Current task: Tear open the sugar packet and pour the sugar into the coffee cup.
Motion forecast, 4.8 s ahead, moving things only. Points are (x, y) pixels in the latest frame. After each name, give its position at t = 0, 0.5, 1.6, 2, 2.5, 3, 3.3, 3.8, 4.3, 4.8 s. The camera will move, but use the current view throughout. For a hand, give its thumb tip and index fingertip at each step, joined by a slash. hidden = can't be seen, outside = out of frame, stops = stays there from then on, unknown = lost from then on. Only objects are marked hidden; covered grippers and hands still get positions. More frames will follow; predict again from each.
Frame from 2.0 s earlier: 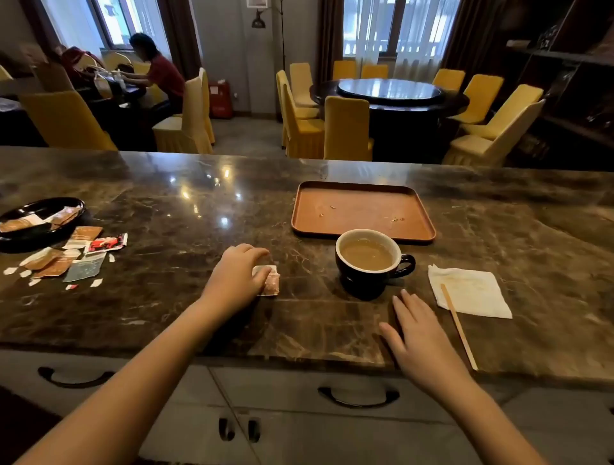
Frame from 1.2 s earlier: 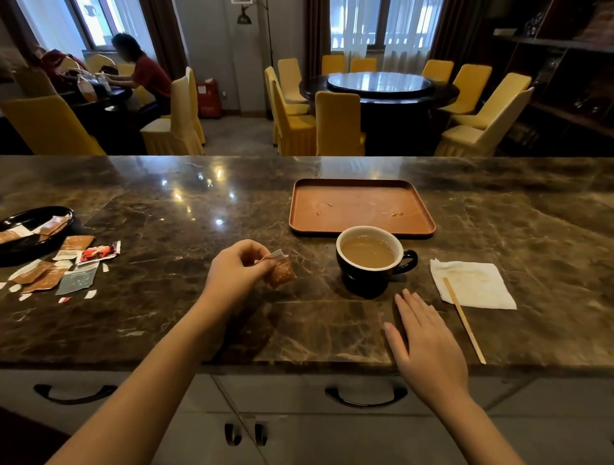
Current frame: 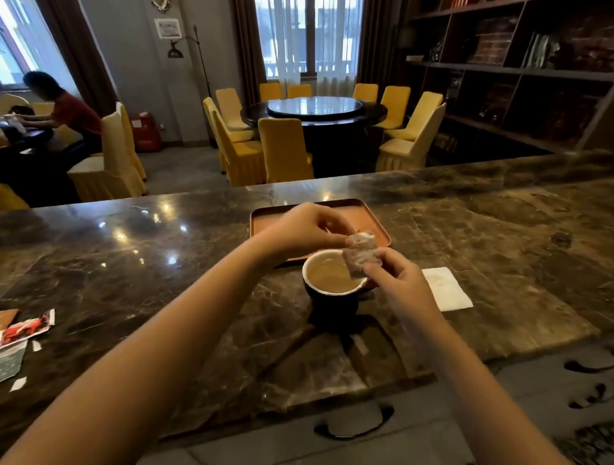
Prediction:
orange and white sugar packet: (362, 254) (356, 234) (336, 233) stops
left hand: (356, 240)/(357, 235) (347, 234)/(347, 236) (334, 241)/(330, 248) (336, 243)/(334, 247) (333, 243)/(325, 250) stops
right hand: (362, 259)/(352, 255) (362, 231)/(353, 230) (339, 238)/(335, 226) stops

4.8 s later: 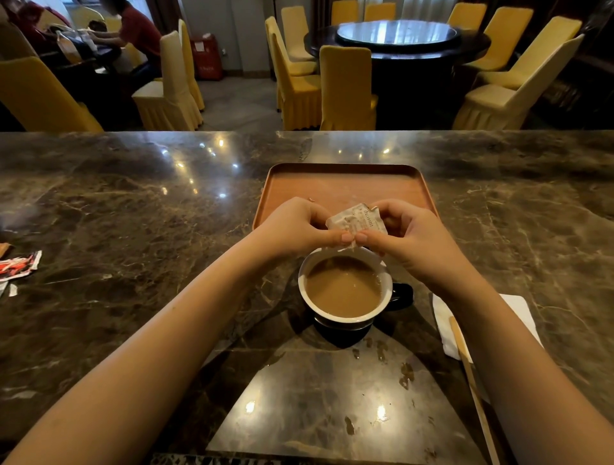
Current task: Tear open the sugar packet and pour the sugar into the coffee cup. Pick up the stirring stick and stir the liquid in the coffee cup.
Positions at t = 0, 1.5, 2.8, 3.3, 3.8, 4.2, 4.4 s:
orange and white sugar packet: (357, 222) (366, 226) (345, 243) (280, 293) (253, 330) (258, 298) (262, 292)
wooden stirring stick: (474, 388) (474, 388) (474, 388) (468, 375) (485, 379) (434, 316) (398, 303)
left hand: (356, 237)/(343, 242) (342, 227)/(340, 218) (345, 222)/(349, 215) (281, 269)/(288, 272) (258, 307)/(263, 309) (257, 278)/(259, 276) (263, 274)/(263, 269)
right hand: (353, 233)/(356, 213) (364, 229)/(367, 203) (426, 274)/(418, 274) (469, 429)/(482, 430) (510, 432)/(508, 443) (463, 359)/(456, 356) (410, 311)/(402, 309)

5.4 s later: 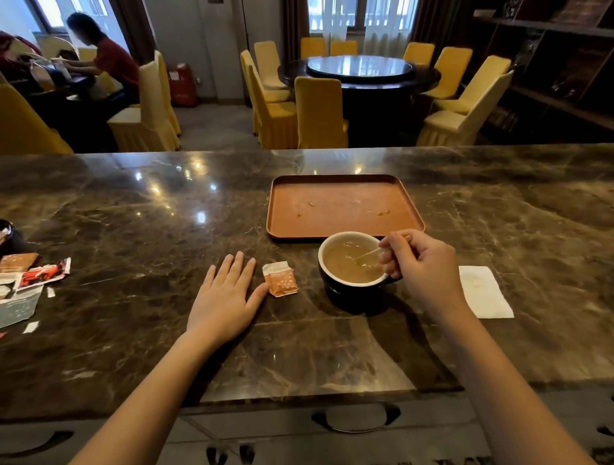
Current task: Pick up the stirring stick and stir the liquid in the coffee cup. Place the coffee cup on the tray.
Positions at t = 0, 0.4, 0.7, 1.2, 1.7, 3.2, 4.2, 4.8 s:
wooden stirring stick: (376, 250) (398, 255) (374, 252) (393, 249) (377, 262) (430, 240) (484, 288) (452, 319)
right hand: (392, 233)/(379, 245) (407, 223)/(397, 242) (381, 235)/(370, 245) (399, 221)/(393, 236) (384, 234)/(375, 251) (457, 222)/(440, 227) (504, 309)/(496, 290) (460, 356)/(457, 337)

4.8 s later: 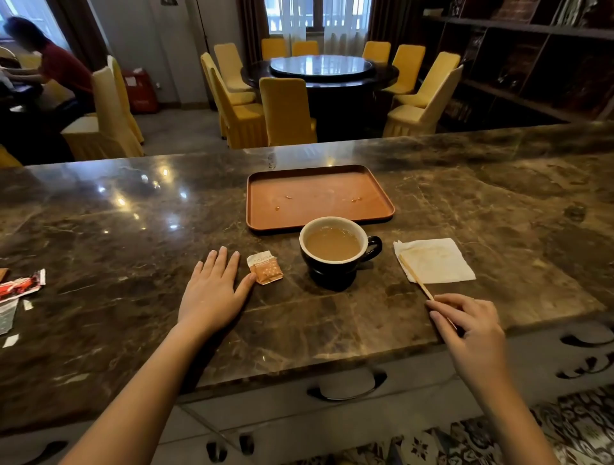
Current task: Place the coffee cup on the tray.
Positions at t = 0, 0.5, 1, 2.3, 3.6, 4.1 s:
black coffee cup: (333, 249) (333, 249) (333, 249) (328, 200) (315, 180) (315, 178)
left hand: (253, 273)/(235, 248) (253, 273)/(235, 248) (253, 274)/(235, 248) (247, 243)/(232, 224) stops
right hand: (433, 317)/(429, 301) (429, 307)/(424, 289) (371, 236)/(364, 235) (357, 191)/(354, 209) (337, 172)/(334, 189) (338, 170)/(332, 184)

